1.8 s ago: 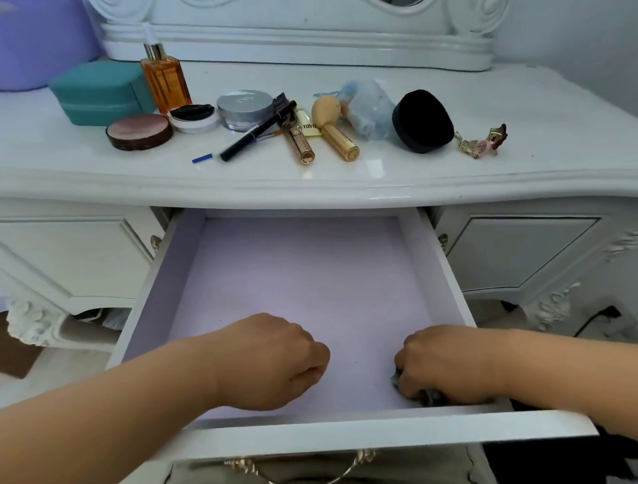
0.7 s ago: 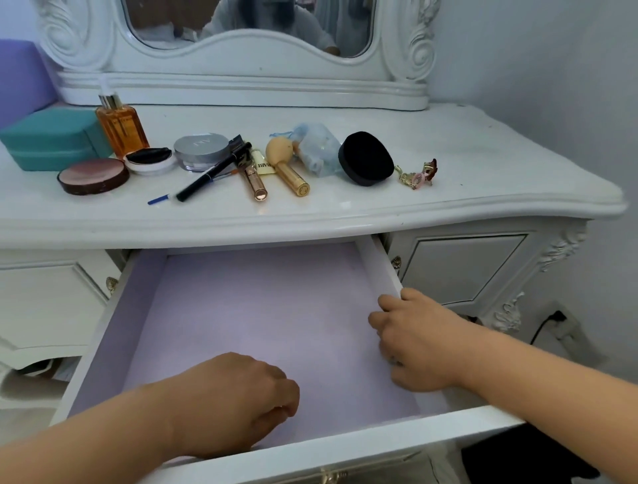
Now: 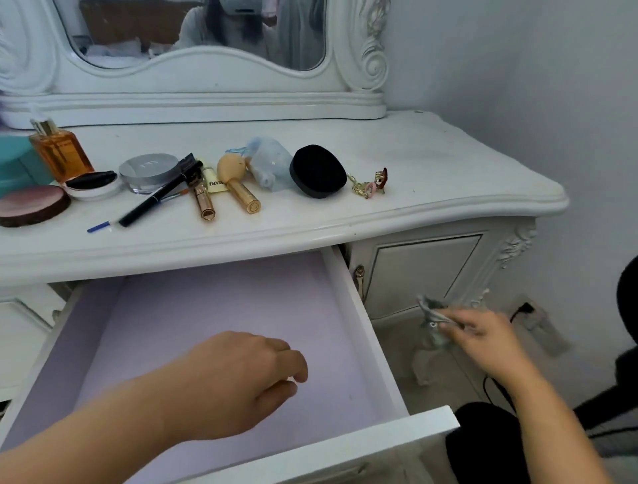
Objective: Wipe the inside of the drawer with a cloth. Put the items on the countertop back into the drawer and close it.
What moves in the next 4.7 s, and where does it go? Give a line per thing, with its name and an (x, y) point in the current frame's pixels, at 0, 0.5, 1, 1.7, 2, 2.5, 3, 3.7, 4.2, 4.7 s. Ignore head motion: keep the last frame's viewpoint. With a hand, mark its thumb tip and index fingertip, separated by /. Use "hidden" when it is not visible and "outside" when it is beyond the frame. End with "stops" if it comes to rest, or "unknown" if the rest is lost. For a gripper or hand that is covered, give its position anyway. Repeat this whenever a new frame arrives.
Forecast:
green cleaning cloth: (435, 319) (441, 324) (438, 255) (452, 164) (456, 168) stops
black round pouch: (318, 171) (318, 171) (318, 171) (318, 171) (318, 171) (326, 169) (333, 172) (298, 222) (182, 323) (249, 325)
ornate gold hairpin: (368, 186) (368, 186) (368, 186) (368, 186) (368, 186) (358, 188) (359, 170) (379, 182) (327, 324) (320, 312)
left hand: (310, 369)/(328, 356) (319, 377)/(333, 364) (373, 301)/(399, 268) (414, 201)/(415, 201) (378, 214)/(381, 219) (330, 184)/(326, 177) (351, 184)/(340, 158) (316, 245)/(306, 202) (192, 363)/(196, 299) (260, 345)/(258, 305)
right hand: (439, 325)/(429, 305) (456, 328)/(442, 311) (459, 227)/(460, 211) (469, 168)/(467, 169) (422, 164)/(420, 160) (343, 182)/(351, 181) (375, 177)/(367, 172) (397, 174)/(388, 153) (330, 309)/(317, 301) (332, 307)/(311, 311)

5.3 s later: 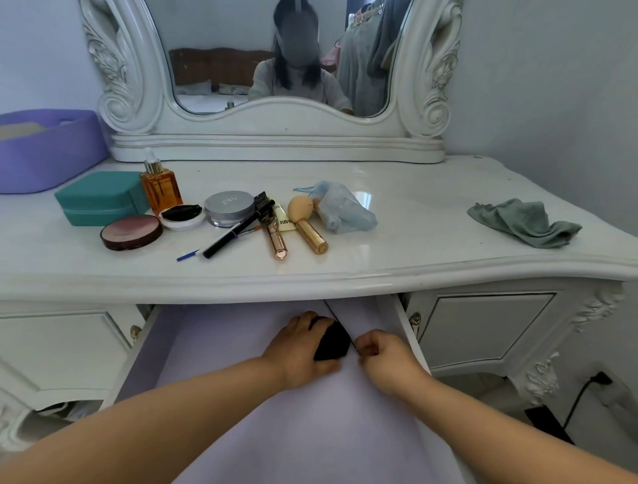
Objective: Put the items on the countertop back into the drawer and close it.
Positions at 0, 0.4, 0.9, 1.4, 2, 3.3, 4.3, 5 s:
black round pouch: (329, 339) (333, 345) (345, 348) (361, 356) stops
ornate gold hairpin: (356, 347) (360, 356) (370, 357) (390, 393) stops
black and blue makeup brushes: (231, 234) (231, 234) (231, 234) (231, 234) (231, 234) (241, 201) (235, 212) (163, 393)
gold cosmetic tubes: (293, 237) (293, 237) (293, 237) (293, 237) (293, 237) (287, 214) (322, 188) (262, 391)
left hand: (342, 359)/(337, 315) (340, 370)/(342, 320) (352, 372)/(355, 323) (369, 387)/(371, 331) (313, 255)/(314, 241) (238, 240)/(253, 223) (230, 235)/(252, 206) (187, 364)/(199, 356)
right hand: (364, 357)/(352, 346) (362, 351)/(338, 328) (368, 368)/(375, 379) (382, 340)/(375, 330) (312, 228)/(317, 221) (288, 217)/(278, 215) (315, 185)/(313, 177) (250, 395)/(244, 378)

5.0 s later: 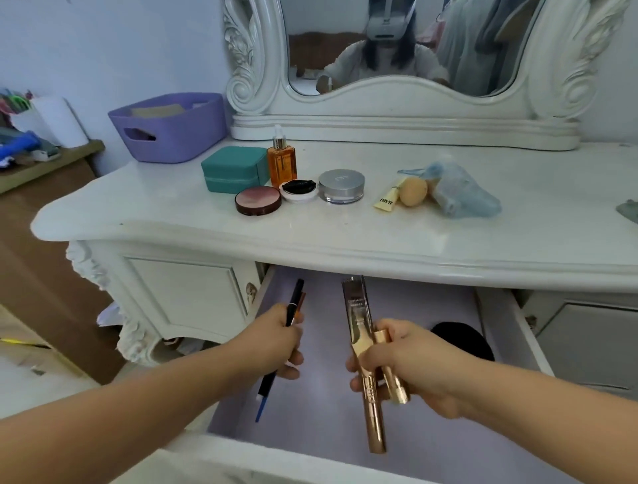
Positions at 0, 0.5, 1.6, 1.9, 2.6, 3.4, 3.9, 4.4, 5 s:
black and blue makeup brushes: (281, 344) (281, 362) (258, 364) (258, 364) (257, 375) (264, 312) stops
gold cosmetic tubes: (371, 361) (311, 348) (291, 341) (285, 338) (300, 326) (281, 288) stops
white jar with black top: (299, 190) (299, 190) (299, 190) (299, 190) (299, 190) (299, 190) (300, 190) (300, 194) (314, 352)
silver-lidded powder jar: (341, 186) (341, 186) (341, 186) (341, 186) (341, 186) (341, 186) (336, 183) (359, 184) (366, 350)
left hand: (301, 323)/(311, 319) (291, 350)/(287, 320) (286, 377)/(300, 329) (281, 374)/(294, 324) (303, 367)/(312, 329) (306, 270)/(302, 280) (317, 191)/(296, 179) (320, 208)/(306, 175) (320, 369)/(322, 334)
right hand: (361, 362)/(354, 346) (307, 349)/(307, 341) (309, 367)/(292, 343) (300, 372)/(278, 341) (322, 335)/(304, 324) (332, 211)/(326, 204) (319, 191)/(340, 177) (333, 200)/(357, 166) (363, 378)/(354, 334)

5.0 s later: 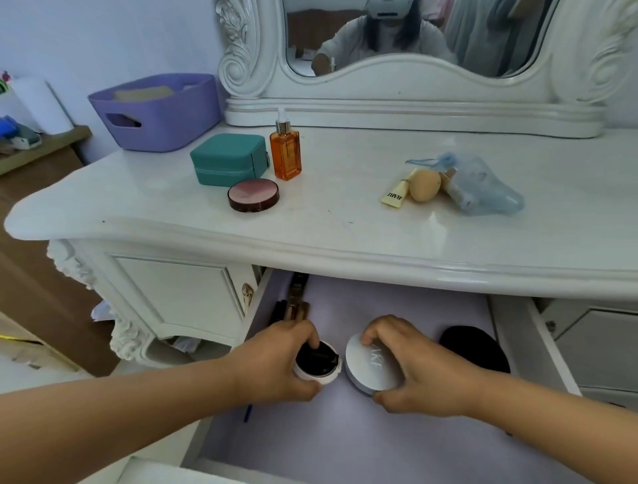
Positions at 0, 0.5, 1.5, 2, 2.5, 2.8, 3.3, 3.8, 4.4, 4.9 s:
white jar with black top: (317, 361) (319, 336) (330, 308) stops
silver-lidded powder jar: (375, 363) (360, 326) (374, 305) stops
pink round compact: (253, 195) (253, 195) (253, 195) (254, 196) (250, 191) (240, 189) (249, 232) (303, 341) (325, 361) (323, 357)
amber dropper bottle: (285, 154) (285, 154) (285, 154) (285, 154) (285, 154) (286, 151) (295, 166) (369, 349) (370, 350) (368, 354)
left hand: (324, 381)/(325, 341) (322, 346)/(321, 309) (340, 328)/(346, 316) (274, 205)/(245, 191) (277, 197)/(247, 179) (268, 200)/(237, 175) (280, 255)/(251, 215) (320, 375)/(314, 323) (335, 380)/(344, 331) (332, 380)/(342, 320)
right hand: (371, 392)/(362, 343) (349, 347)/(369, 324) (369, 363)/(359, 347) (292, 210)/(290, 201) (285, 168)/(298, 152) (266, 145)/(302, 129) (269, 171)/(300, 158) (347, 375)/(361, 339) (341, 367)/(356, 333) (346, 372)/(357, 338)

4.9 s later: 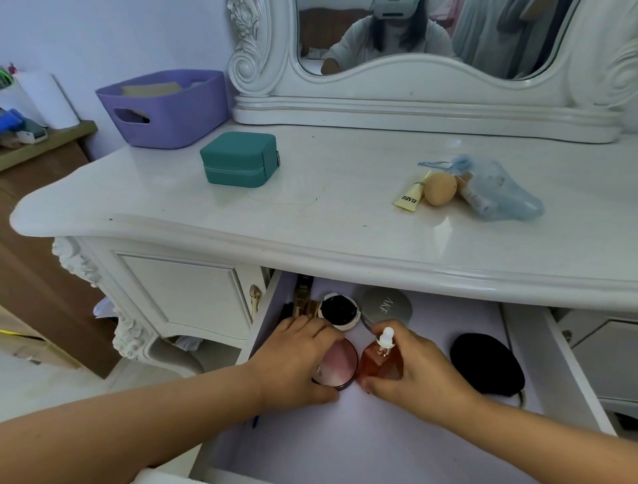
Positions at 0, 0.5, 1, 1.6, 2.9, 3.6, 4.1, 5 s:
pink round compact: (333, 362) (333, 363) (328, 366) (317, 366) stops
amber dropper bottle: (381, 361) (375, 376) (371, 384) (364, 369) stops
beige makeup sponge: (440, 189) (440, 189) (440, 189) (440, 189) (420, 176) (413, 255) (411, 385) (417, 387)
light blue mesh pouch: (497, 191) (497, 191) (497, 191) (497, 191) (506, 190) (498, 267) (490, 410) (467, 411)
left hand: (342, 387)/(352, 325) (343, 387)/(352, 335) (344, 393)/(356, 344) (365, 351)/(364, 328) (427, 187)/(425, 160) (424, 272)/(431, 235) (428, 405)/(426, 372) (437, 414)/(425, 354)
right hand: (358, 379)/(370, 345) (358, 375)/(373, 368) (363, 378)/(372, 362) (372, 336)/(377, 324) (487, 188)/(518, 181) (473, 273)/(469, 220) (452, 383)/(448, 342) (440, 429)/(432, 350)

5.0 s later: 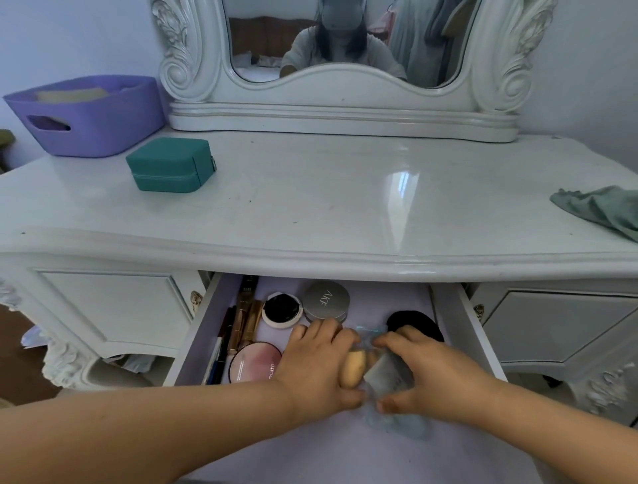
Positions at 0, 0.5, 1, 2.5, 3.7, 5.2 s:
light blue mesh pouch: (392, 382) (373, 375) stops
teal zippered case: (170, 164) (170, 164) (175, 160) (237, 420) (232, 434) (216, 449)
left hand: (369, 390)/(360, 337) (268, 217)/(255, 195) (208, 164)/(151, 147) (231, 361)/(263, 347) (275, 395)/(294, 347) (221, 416)/(250, 372)
right hand: (369, 402)/(364, 332) (319, 252)/(318, 234) (243, 213)/(248, 207) (249, 383)/(249, 369) (249, 419)/(252, 371) (372, 462)/(323, 380)

